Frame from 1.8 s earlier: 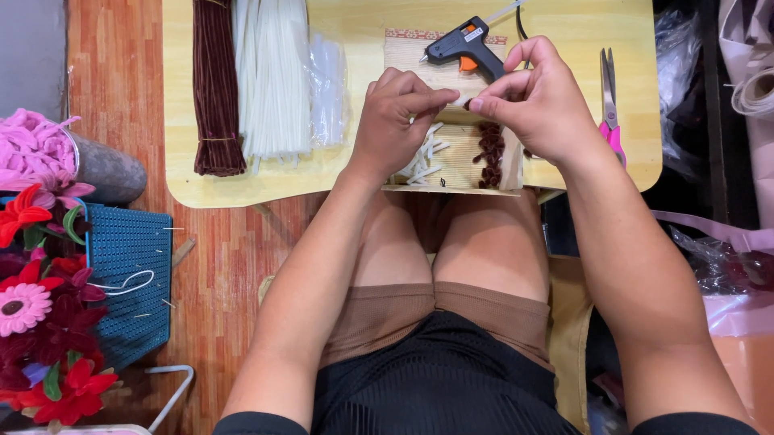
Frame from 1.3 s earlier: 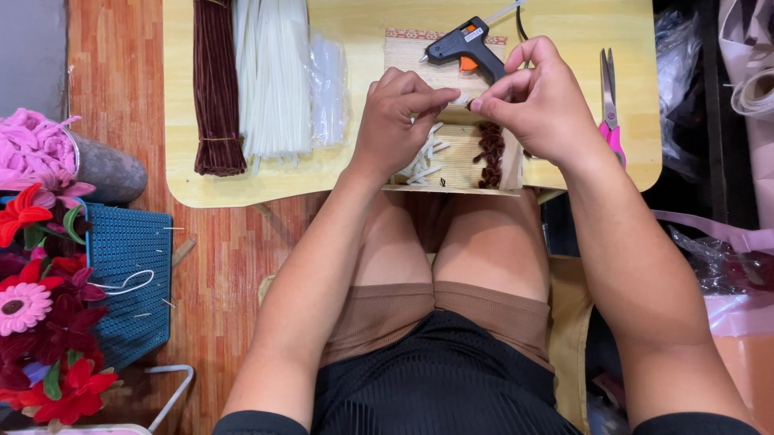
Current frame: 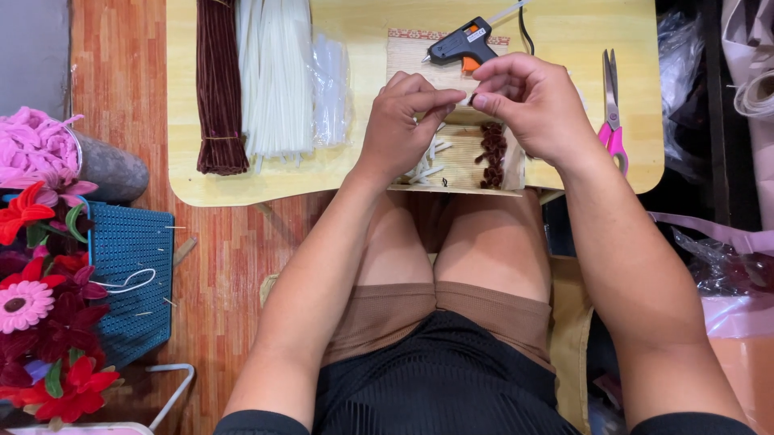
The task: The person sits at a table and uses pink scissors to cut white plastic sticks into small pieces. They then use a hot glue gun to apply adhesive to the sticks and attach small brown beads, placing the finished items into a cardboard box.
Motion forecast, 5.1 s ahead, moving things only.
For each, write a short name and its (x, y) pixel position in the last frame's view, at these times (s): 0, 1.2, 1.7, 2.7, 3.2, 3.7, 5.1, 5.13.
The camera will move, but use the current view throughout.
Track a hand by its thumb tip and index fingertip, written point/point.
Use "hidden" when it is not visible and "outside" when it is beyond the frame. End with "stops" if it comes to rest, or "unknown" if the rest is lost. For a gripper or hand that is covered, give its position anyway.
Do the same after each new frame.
short white stick: (466, 99) (469, 104) (570, 121) hidden hidden hidden hidden hidden
short white stick: hidden hidden hidden hidden (429, 132) (446, 135) (448, 81) (450, 66)
left hand: (452, 105)/(464, 95) (473, 115)/(442, 51) (446, 102)/(446, 80) (395, 101)/(419, 80) (401, 97)/(422, 87) (439, 128)/(449, 118) (445, 86)/(444, 61) (439, 82)/(440, 57)
right hand: (473, 101)/(474, 78) (465, 119)/(474, 103) (582, 119)/(582, 115) (448, 159)/(442, 144) (420, 158)/(419, 155) (446, 143)/(445, 137) (452, 78)/(479, 45) (459, 71)/(484, 38)

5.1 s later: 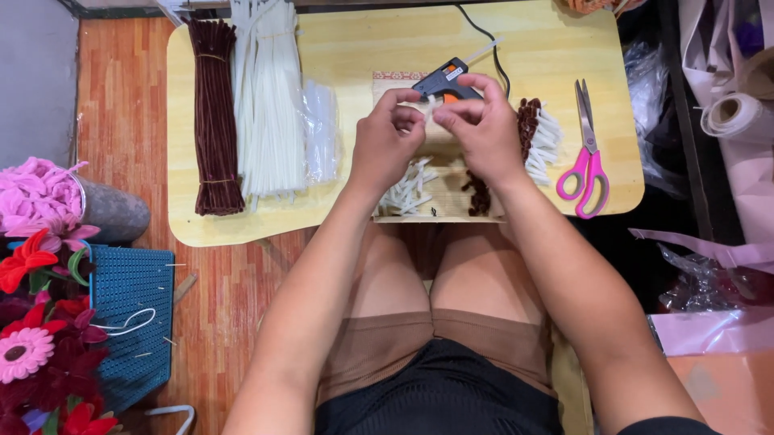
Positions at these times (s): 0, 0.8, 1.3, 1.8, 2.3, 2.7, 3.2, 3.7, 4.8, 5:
black hot glue gun: (449, 77) (474, 57) (473, 69) (470, 71) (469, 72) (468, 72) (456, 79) stops
short white stick: (429, 109) (407, 98) (412, 102) (416, 102) (416, 102) (421, 109) (417, 103) (414, 103) (437, 107) (439, 107)
left hand: (420, 123)/(420, 101) (401, 111)/(407, 101) (405, 111)/(411, 115) (405, 113)/(413, 115) (406, 114)/(414, 117) (410, 116)/(419, 116) (406, 114)/(414, 115) (405, 118)/(414, 112) (416, 123)/(435, 105) (417, 123)/(435, 106)
right hand: (438, 113)/(459, 83) (475, 94)/(491, 68) (460, 99)/(478, 89) (463, 101)/(477, 92) (462, 103)/(478, 93) (456, 100)/(478, 86) (452, 109)/(478, 70) (460, 183)/(475, 181) (447, 113)/(444, 113) (445, 112)/(442, 113)

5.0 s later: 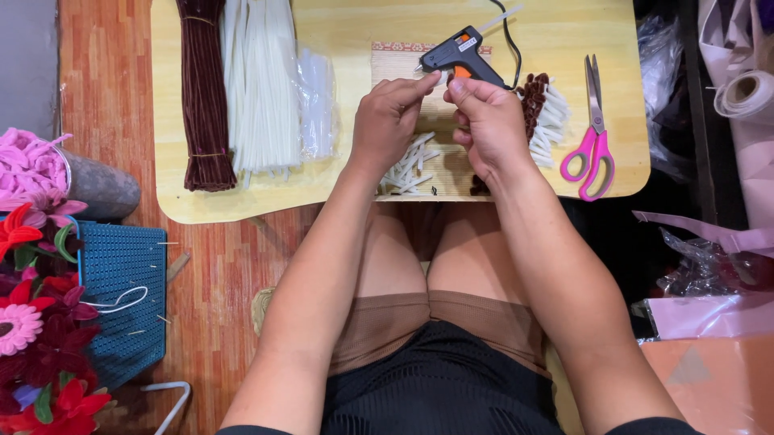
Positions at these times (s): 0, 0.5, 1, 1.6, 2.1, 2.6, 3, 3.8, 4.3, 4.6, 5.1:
short white stick: (443, 79) (442, 83) (443, 88) (447, 89) (431, 80) (435, 86) (455, 97) (559, 131) hidden hidden hidden
left hand: (419, 95)/(439, 76) (419, 98)/(441, 81) (416, 101)/(442, 87) (416, 103)/(445, 90) (419, 86)/(419, 76) (426, 97)/(406, 92) (438, 110)/(415, 109) (333, 67)/(346, 61) (389, 90)/(379, 100) (420, 111)/(421, 118) (402, 122)/(401, 118)
right hand: (450, 83)/(446, 85) (447, 87)/(446, 88) (447, 89)/(448, 92) (441, 92)/(459, 96) (519, 53)/(526, 58) (436, 94)/(439, 89) (454, 98)/(455, 91) (561, 139)/(579, 108) (573, 128)/(594, 113) (477, 145)/(481, 139) (422, 161)/(420, 147)

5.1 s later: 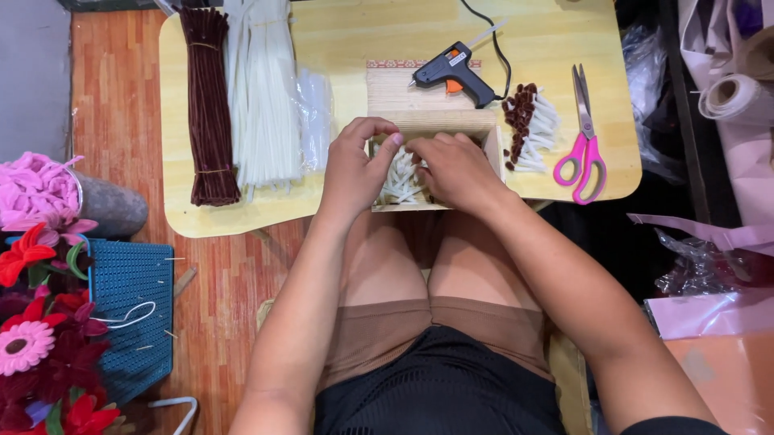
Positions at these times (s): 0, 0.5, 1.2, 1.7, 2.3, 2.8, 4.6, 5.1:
short white stick: hidden hidden hidden (496, 130) (563, 143) (541, 134) hidden hidden
small brown bead: hidden hidden hidden (496, 119) (543, 135) hidden hidden hidden
left hand: (397, 135)/(396, 132) (482, 164)/(475, 78) (501, 84)/(507, 77) (450, 67)/(455, 56) (431, 143)/(424, 144) (427, 144)/(429, 122) outside (506, 92)/(510, 96)
right hand: (419, 172)/(417, 158) (474, 148)/(463, 136) (474, 161)/(496, 102) (487, 142)/(490, 136) (541, 134)/(547, 132) (542, 138)/(544, 128) (521, 162)/(549, 103) (523, 159)/(549, 104)

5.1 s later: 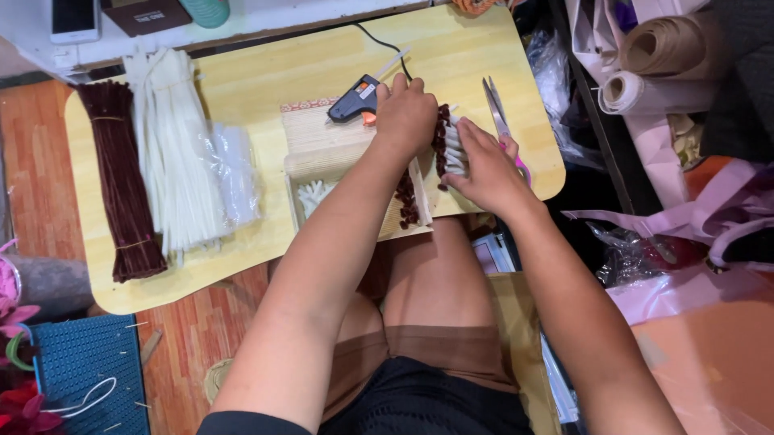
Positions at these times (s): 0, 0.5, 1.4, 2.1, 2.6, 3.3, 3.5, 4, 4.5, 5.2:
left hand: (419, 113)/(426, 116) (439, 105)/(444, 113) (442, 99)/(446, 107) (429, 90)/(438, 97) (419, 84)/(430, 89) (429, 124)/(436, 101) (437, 128)/(436, 121) (408, 110)/(426, 111) (414, 112)/(418, 116) (407, 25)/(399, 20)
right hand: (444, 177)/(458, 121) (450, 176)/(463, 121) (455, 123)/(459, 91) (448, 118)/(440, 115) (447, 114)/(445, 115) (446, 115)/(444, 111) (449, 114)/(445, 113) (452, 114)/(448, 114) (448, 115)/(449, 123) (459, 115)/(452, 116)

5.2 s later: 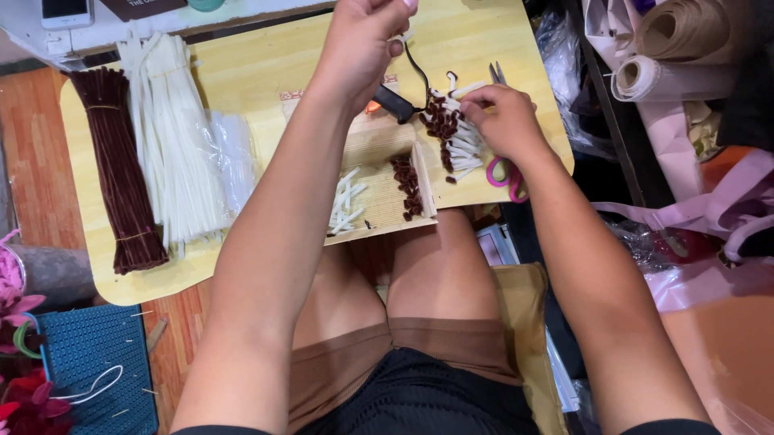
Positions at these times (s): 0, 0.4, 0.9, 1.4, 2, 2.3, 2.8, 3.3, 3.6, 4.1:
left hand: (412, 8)/(404, 2) (386, 51)/(386, 44) (355, 101)/(351, 90) (335, 141)/(299, 83) (292, 102)/(288, 96) (248, 34)/(237, 53) (245, 57)/(234, 49) (215, 53)/(212, 89) (230, 87)/(230, 94) (308, 147)/(312, 140)
right hand: (466, 104)/(459, 105) (467, 99)/(466, 88) (349, 128)/(351, 98) (351, 112)/(348, 111) (398, 89)/(361, 111) (463, 80)/(435, 87) (539, 98)/(515, 102) (535, 122)/(527, 121) (521, 139)/(521, 135) (360, 190)/(351, 176)

